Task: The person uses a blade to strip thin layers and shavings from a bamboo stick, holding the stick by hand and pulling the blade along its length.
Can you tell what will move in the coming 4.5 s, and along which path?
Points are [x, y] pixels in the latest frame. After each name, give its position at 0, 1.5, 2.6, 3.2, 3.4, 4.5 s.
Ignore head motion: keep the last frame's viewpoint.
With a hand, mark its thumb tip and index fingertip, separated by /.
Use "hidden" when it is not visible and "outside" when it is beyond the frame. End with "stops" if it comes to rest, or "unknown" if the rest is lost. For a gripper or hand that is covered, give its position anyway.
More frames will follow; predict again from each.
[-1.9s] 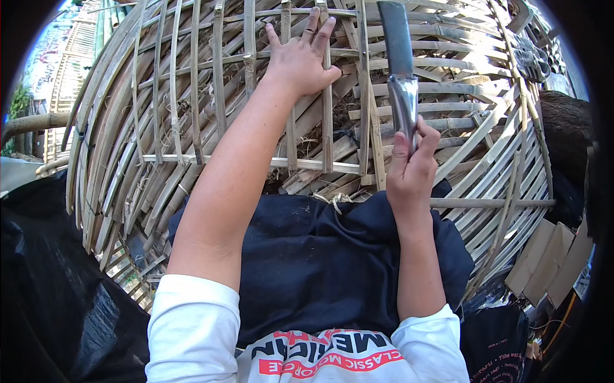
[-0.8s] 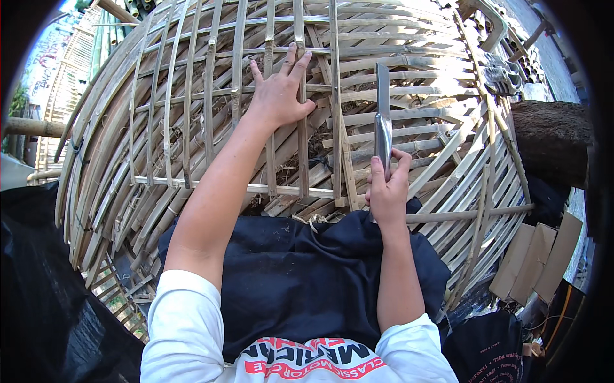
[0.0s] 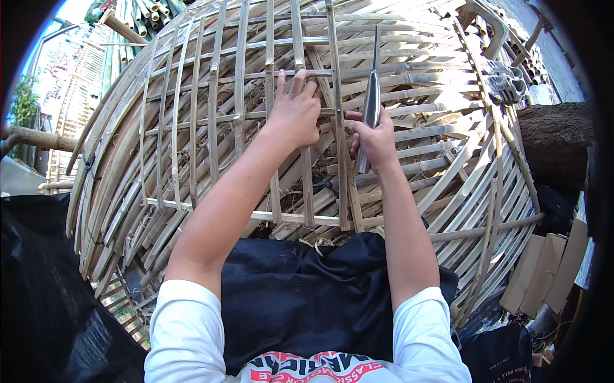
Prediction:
steel knife with metal handle: [372, 96] [402, 188] stops
bamboo lattice panel: [242, 101] [232, 113] stops
left hand: [310, 122]/[307, 102] [232, 297]/[217, 289] [231, 300]/[222, 294] stops
right hand: [355, 120]/[362, 111] [404, 213]/[417, 201] [405, 219]/[421, 206] stops

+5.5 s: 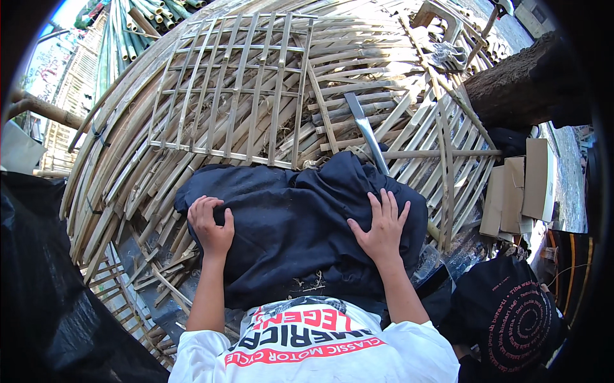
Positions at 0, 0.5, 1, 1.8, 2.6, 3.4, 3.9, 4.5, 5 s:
bamboo lattice panel: [236, 81] [236, 81] [236, 81] [236, 81] [240, 89] [240, 90] [230, 82] [237, 71] [264, 72]
left hand: [229, 213]/[221, 205] [248, 283]/[234, 265] [247, 265]/[235, 258] [278, 171]/[269, 176] [158, 132]/[150, 130] [156, 127]/[152, 135] [167, 160]/[168, 170] [202, 149]/[205, 147] [294, 151]/[301, 157]
right hand: [353, 223]/[370, 196] [354, 247]/[363, 217] [290, 254]/[287, 217] [339, 150]/[347, 121] [308, 141]/[319, 125] [310, 120]/[312, 122] [328, 81]/[330, 85] [324, 13]/[329, 4] [342, 121]/[327, 124]

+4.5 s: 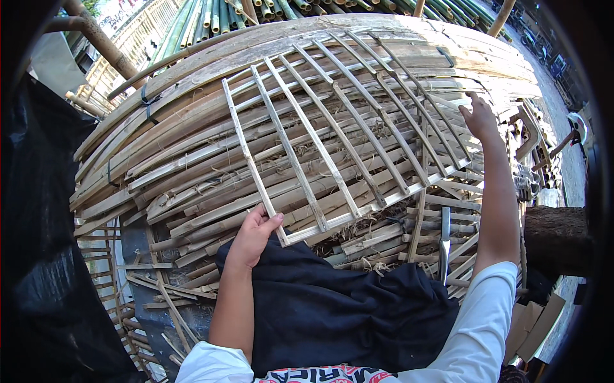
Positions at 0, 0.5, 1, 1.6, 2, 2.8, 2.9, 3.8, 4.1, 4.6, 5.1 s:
bamboo lattice panel: [350, 129] [379, 145] [378, 141] [379, 143] [384, 147] [341, 124] [346, 125] stops
left hand: [281, 215]/[283, 212] [386, 268]/[386, 271] [267, 126]/[256, 114] [270, 99]/[255, 111] [272, 106]/[254, 122] [233, 163]/[241, 176] [242, 163]/[250, 175] [309, 268]/[304, 250] [308, 264]/[302, 250] [314, 270]/[310, 259] [328, 261]/[322, 246]
right hand: [461, 107]/[467, 98] [434, 243]/[417, 236] [419, 245]/[421, 232] [437, 246]/[440, 229] [452, 257]/[454, 235] [441, 168]/[435, 154] [443, 166]/[438, 154] [411, 271]/[422, 242] [395, 276]/[406, 254] [408, 261]/[412, 252] [400, 259]/[402, 255]

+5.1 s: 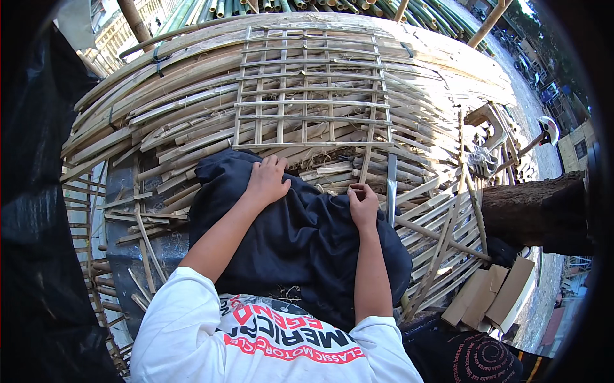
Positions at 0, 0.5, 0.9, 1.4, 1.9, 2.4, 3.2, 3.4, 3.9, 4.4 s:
bamboo lattice panel: [315, 84] [315, 84] [306, 91] [306, 85] [305, 86] [315, 81] [365, 92] [366, 99] [369, 101] [359, 98]
left hand: [289, 180]/[285, 166] [312, 132]/[307, 118] [303, 136]/[298, 122] [301, 120]/[297, 106] [306, 118]/[301, 110] [320, 120]/[296, 105] [371, 139]/[346, 113] [367, 141]/[346, 118] [351, 145]/[343, 124] [323, 166]/[329, 154]
right hand: [351, 189]/[353, 188] [352, 179]/[357, 175] [364, 154]/[368, 152] [372, 148]/[378, 143] [371, 149]/[375, 146] [365, 149]/[372, 143] [408, 161]/[409, 162] [397, 166]/[395, 173] [357, 175]/[359, 181] [358, 176]/[367, 161]

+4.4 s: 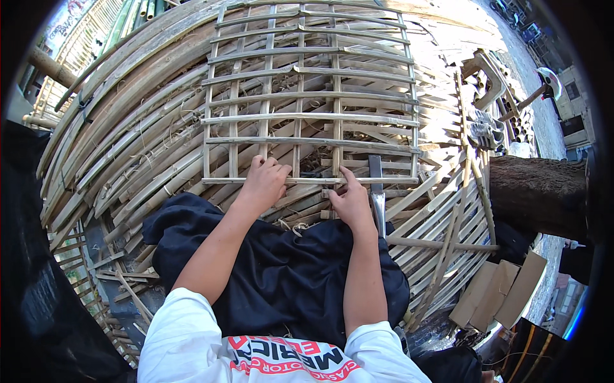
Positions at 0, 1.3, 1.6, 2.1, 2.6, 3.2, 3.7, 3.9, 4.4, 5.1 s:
left hand: [283, 187]/[288, 170] [288, 190]/[295, 173] [294, 191]/[296, 173] [296, 190]/[296, 174] [296, 190]/[297, 174] [298, 189]/[297, 168] [253, 202]/[244, 178] [220, 248]/[209, 236] [182, 268]/[170, 258] [182, 268]/[172, 259]
right hand: [331, 193]/[341, 167] [341, 190]/[346, 168] [338, 193]/[344, 171] [337, 188]/[345, 171] [344, 183]/[345, 150] [353, 276]/[369, 241] [400, 337]/[404, 333] [400, 349]/[402, 347] [389, 337]/[392, 333] [389, 329]/[392, 329]

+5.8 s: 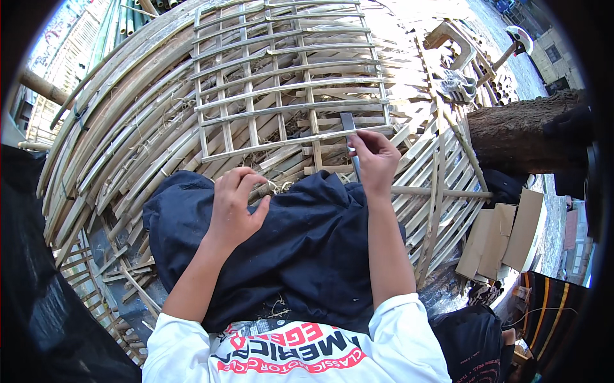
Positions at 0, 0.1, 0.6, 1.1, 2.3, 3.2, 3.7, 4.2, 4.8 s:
steel knife with metal handle: [352, 146] hidden hidden hidden hidden hidden [354, 145] [364, 149] [391, 147]
left hand: [264, 197]/[262, 181] [289, 169]/[288, 156] [308, 116]/[307, 104] [313, 113]/[312, 106] [312, 110]/[309, 108] [310, 111]/[307, 109] [315, 107]/[307, 109] stops
right hand: [357, 137]/[357, 133] [336, 118]/[338, 114] [319, 108]/[322, 104] [320, 109]/[320, 105] [319, 107]/[319, 103] [313, 105]/[316, 103] [352, 173]/[369, 162] [376, 185]/[387, 179] [391, 198]/[399, 193]

